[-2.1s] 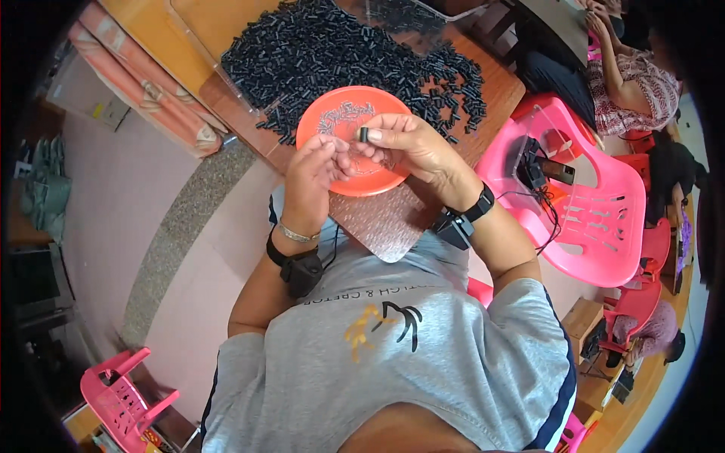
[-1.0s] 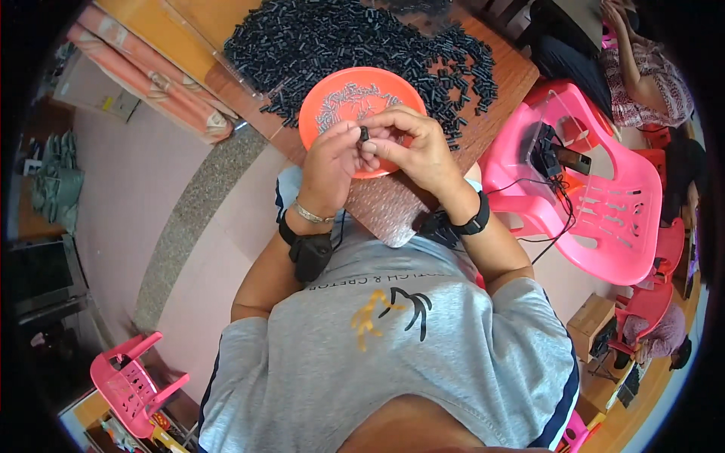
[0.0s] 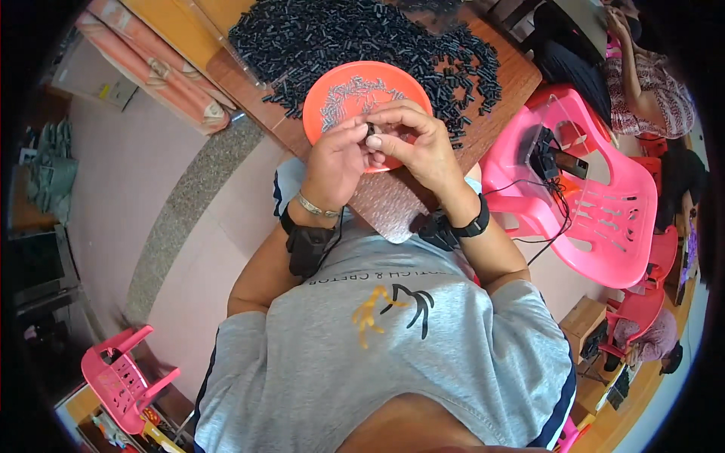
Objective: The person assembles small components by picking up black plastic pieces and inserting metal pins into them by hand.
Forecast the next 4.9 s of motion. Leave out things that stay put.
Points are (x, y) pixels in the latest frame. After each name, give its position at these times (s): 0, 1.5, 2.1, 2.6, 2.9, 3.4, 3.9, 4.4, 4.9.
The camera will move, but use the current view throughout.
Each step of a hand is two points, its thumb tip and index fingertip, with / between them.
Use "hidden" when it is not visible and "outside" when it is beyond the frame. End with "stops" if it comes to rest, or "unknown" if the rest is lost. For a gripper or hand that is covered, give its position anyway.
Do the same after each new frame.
small black plastic piece: (369, 130) (335, 112) (328, 110) (325, 108) (326, 109) (329, 111) (332, 111) (354, 118) (353, 126)
left hand: (362, 124)/(377, 124) (324, 109)/(335, 116) (317, 106)/(326, 113) (314, 106)/(324, 112) (315, 106)/(326, 112) (320, 108)/(332, 113) (323, 107)/(336, 113) (344, 115)/(356, 120) (341, 123)/(354, 125)
right hand: (375, 139)/(372, 124) (377, 134)/(372, 125) (369, 137)/(365, 128) (374, 138)/(370, 130) (376, 137)/(372, 130) (378, 125)/(375, 120) (367, 135)/(362, 126) (362, 106)/(356, 98) (357, 127)/(350, 124)

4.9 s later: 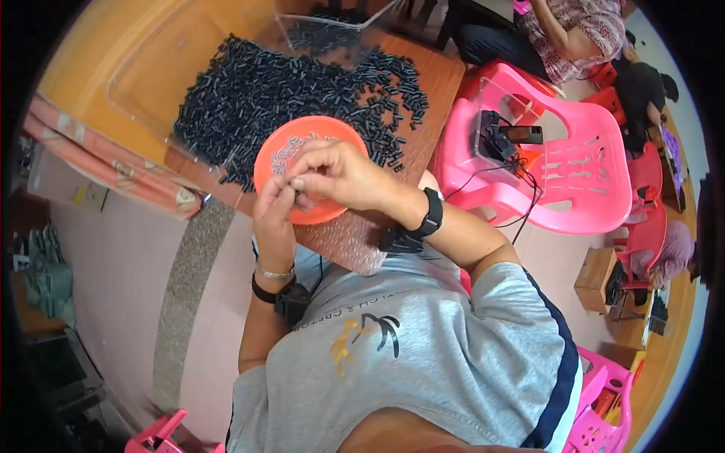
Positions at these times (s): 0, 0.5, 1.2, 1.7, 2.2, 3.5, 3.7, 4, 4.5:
small black plastic piece: (296, 186) (297, 193) (275, 188) (275, 187) (274, 192) (251, 192) (255, 189) (252, 188) (249, 193)
left hand: (286, 186)/(298, 184) (285, 189)/(297, 181) (269, 185)/(276, 185) (266, 185)/(275, 186) (266, 190)/(273, 191) (243, 188)/(251, 191) (244, 188)/(251, 182) (241, 187)/(253, 186) (238, 192)/(252, 191)
right hand: (298, 186)/(292, 185) (305, 204)/(290, 184) (338, 167)/(365, 162) (354, 171)/(354, 159) (388, 185)/(389, 177) (622, 144)/(674, 121) unknown

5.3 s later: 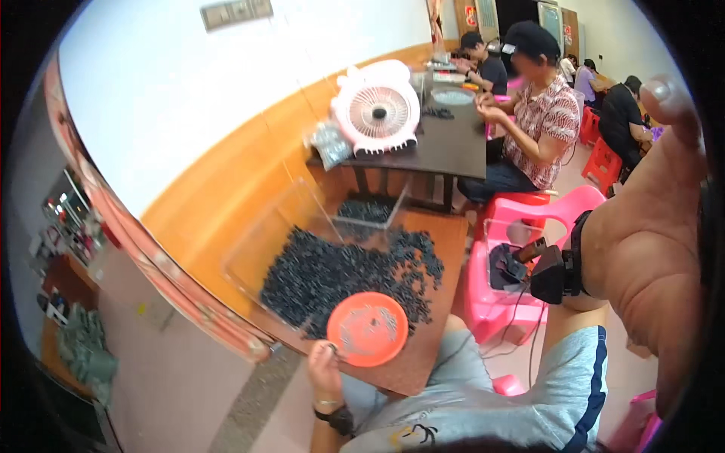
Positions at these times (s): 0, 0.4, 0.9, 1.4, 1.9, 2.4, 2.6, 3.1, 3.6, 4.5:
left hand: (328, 348)/(331, 347) (317, 354)/(323, 352) (322, 344)/(329, 346) (322, 344)/(329, 346) (319, 345)/(325, 347) (314, 346)/(320, 347) (315, 347)/(322, 348) (315, 347)/(322, 349) (315, 347)/(321, 350) (314, 352)/(319, 355)

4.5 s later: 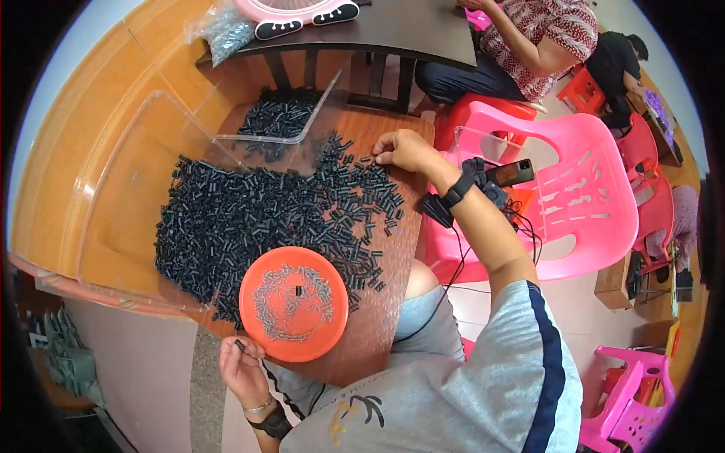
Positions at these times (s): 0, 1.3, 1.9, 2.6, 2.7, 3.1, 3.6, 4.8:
small black plastic piece: (240, 345) (241, 346) (241, 347) (242, 345) (241, 344) (241, 345) (244, 348) (298, 350)
left hand: (231, 345)/(241, 345) (233, 346)/(241, 346) (233, 346)/(242, 347) (233, 344)/(243, 344) (232, 344)/(242, 344) (232, 344)/(243, 345) (236, 347)/(245, 344) (287, 349)/(303, 347)
right hand: (379, 161)/(379, 152) (381, 153)/(379, 148) (397, 168)/(398, 164) (411, 220)/(412, 213) (409, 220)/(411, 214) (398, 235)/(396, 226) (383, 235)/(380, 231) (302, 335)/(295, 330)

